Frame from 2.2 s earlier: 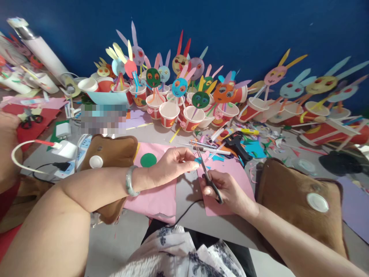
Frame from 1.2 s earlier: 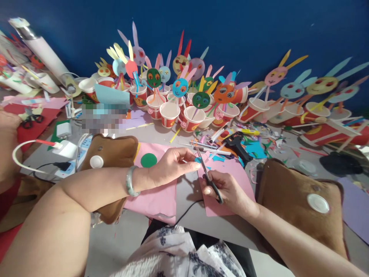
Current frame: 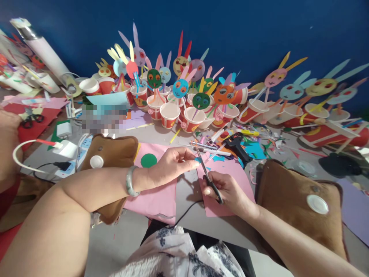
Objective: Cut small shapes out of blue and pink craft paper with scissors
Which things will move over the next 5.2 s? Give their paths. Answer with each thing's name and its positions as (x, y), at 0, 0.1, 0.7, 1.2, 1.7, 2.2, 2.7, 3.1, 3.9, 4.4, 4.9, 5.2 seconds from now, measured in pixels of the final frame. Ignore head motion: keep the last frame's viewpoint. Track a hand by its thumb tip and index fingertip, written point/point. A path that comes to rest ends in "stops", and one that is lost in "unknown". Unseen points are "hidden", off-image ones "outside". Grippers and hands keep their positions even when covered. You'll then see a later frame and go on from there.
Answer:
black-handled scissors: (208, 178) (208, 179) (208, 178) (208, 178) (208, 179) (208, 181) (208, 181) (207, 181) (208, 180) (208, 180) (210, 178) (223, 168)
small blue paper cutout: (198, 159) (198, 159) (197, 159) (197, 158) (197, 158) (197, 162) (197, 163) (197, 163) (197, 161) (197, 161) (197, 161) (200, 172)
left hand: (199, 164)/(195, 163) (199, 163)/(195, 163) (190, 145)/(194, 160) (199, 160)/(195, 162) (198, 160)/(194, 162) (195, 164)/(194, 164) (193, 164)/(195, 164) (193, 165)/(195, 164) (198, 165)/(195, 164) (196, 163)/(194, 163) (197, 163)/(194, 163) (199, 174)/(196, 177)
right hand: (198, 188)/(209, 190) (198, 187)/(209, 191) (199, 187)/(210, 191) (200, 188)/(210, 191) (201, 188)/(210, 191) (202, 194)/(208, 194) (201, 195)/(208, 194) (201, 194)/(209, 194) (198, 191)/(210, 193) (200, 191)/(210, 192) (202, 187)/(214, 193) (205, 177)/(207, 181)

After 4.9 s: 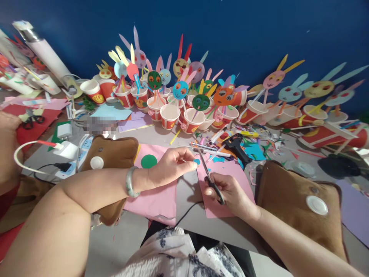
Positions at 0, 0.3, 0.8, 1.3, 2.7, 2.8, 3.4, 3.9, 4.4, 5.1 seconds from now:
black-handled scissors: (210, 179) (223, 169) (216, 174) (219, 172) (209, 182) stops
small blue paper cutout: (197, 162) (201, 173) (201, 183) (203, 180) (199, 164) stops
left hand: (197, 164)/(194, 164) (199, 175)/(196, 178) (198, 184)/(196, 187) (201, 179)/(198, 184) (198, 167)/(195, 168) (199, 167)/(196, 169) (201, 168)/(196, 171) (200, 168)/(197, 171) stops
right hand: (202, 188)/(214, 194) (205, 178)/(207, 182) (203, 183)/(207, 188) (205, 181)/(211, 189) (202, 195)/(203, 190) (201, 196)/(201, 190) (202, 195)/(201, 190) (203, 195)/(203, 192) (204, 194)/(205, 193) (204, 194)/(208, 194)

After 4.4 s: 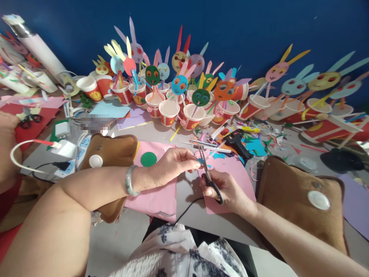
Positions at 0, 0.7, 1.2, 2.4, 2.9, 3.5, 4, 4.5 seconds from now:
black-handled scissors: (208, 177) (210, 178) (211, 184) (211, 184) (220, 187) (211, 186) (204, 200) (198, 204)
small blue paper cutout: (201, 162) (199, 161) (197, 166) (197, 170) (187, 170) stops
left hand: (201, 164)/(195, 168) (198, 163)/(196, 165) (194, 168)/(195, 169) (194, 172)/(194, 173) (183, 165)/(181, 169) (178, 163)/(175, 164) (176, 155)/(180, 159) (178, 163)/(182, 167)
right hand: (204, 191)/(205, 189) (204, 190)/(208, 190) (206, 201)/(209, 196) (203, 202)/(219, 195) (211, 201)/(221, 194) (203, 198)/(223, 194) (201, 210)/(213, 202) (198, 214)/(211, 204)

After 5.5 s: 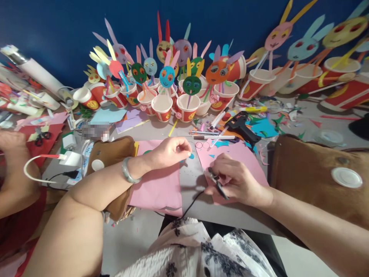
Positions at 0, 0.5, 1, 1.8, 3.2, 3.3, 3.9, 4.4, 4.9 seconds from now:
black-handled scissors: (217, 182) (223, 158) (232, 152) (230, 153) (213, 171) stops
small blue paper cutout: (191, 156) (201, 171) (205, 164) (203, 168) (189, 155) stops
left hand: (190, 154)/(190, 154) (198, 170)/(197, 166) (209, 170)/(203, 166) (203, 169)/(200, 172) (195, 157)/(192, 157) (194, 157)/(192, 158) (194, 157)/(191, 158) (195, 156)/(193, 157) (198, 159)/(197, 157)
right hand: (203, 189)/(220, 185) (202, 171)/(207, 168) (206, 162)/(212, 162) (204, 165)/(209, 164) (204, 186)/(215, 184) (205, 186)/(216, 184) (204, 186)/(219, 183) stops

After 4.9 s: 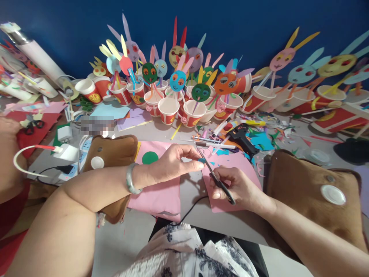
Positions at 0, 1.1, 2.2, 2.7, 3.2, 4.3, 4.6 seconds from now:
black-handled scissors: (216, 178) (217, 179) (217, 179) (217, 179) (217, 179) (230, 165) (225, 168)
small blue paper cutout: (202, 161) (202, 160) (201, 160) (201, 159) (200, 159) (203, 165) (207, 177)
left hand: (204, 166)/(202, 164) (202, 164)/(200, 161) (200, 162)/(197, 160) (199, 161)/(197, 159) (198, 159)/(195, 158) (202, 164)/(200, 168) (205, 177)/(199, 179)
right hand: (209, 192)/(220, 190) (211, 192)/(220, 191) (210, 191)/(218, 191) (210, 192)/(220, 192) (209, 193)/(220, 192) (210, 176)/(214, 178) (208, 178)/(211, 180)

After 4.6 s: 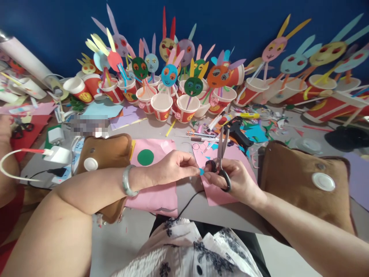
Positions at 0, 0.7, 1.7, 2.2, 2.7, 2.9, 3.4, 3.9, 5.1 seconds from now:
black-handled scissors: (220, 162) (219, 161) (258, 189) (264, 216) (265, 192) (228, 154) (212, 147) (209, 146) (188, 184)
small blue paper cutout: (202, 172) hidden hidden hidden hidden hidden (193, 156) (193, 158) (184, 158)
left hand: (200, 172)/(194, 174) (203, 174)/(201, 175) (196, 165)/(194, 165) (187, 148)/(189, 146) (188, 149)/(190, 148) (195, 155)/(193, 157) (189, 154)/(190, 157) (188, 157)/(187, 161) (177, 152)/(181, 154)
right hand: (202, 173)/(206, 174) (202, 171)/(210, 177) (254, 194)/(266, 200) (258, 214)/(273, 227) (234, 198)/(241, 196) (203, 165)/(213, 163) (194, 156)/(200, 155) (192, 158)/(198, 154) (202, 180)/(193, 175)

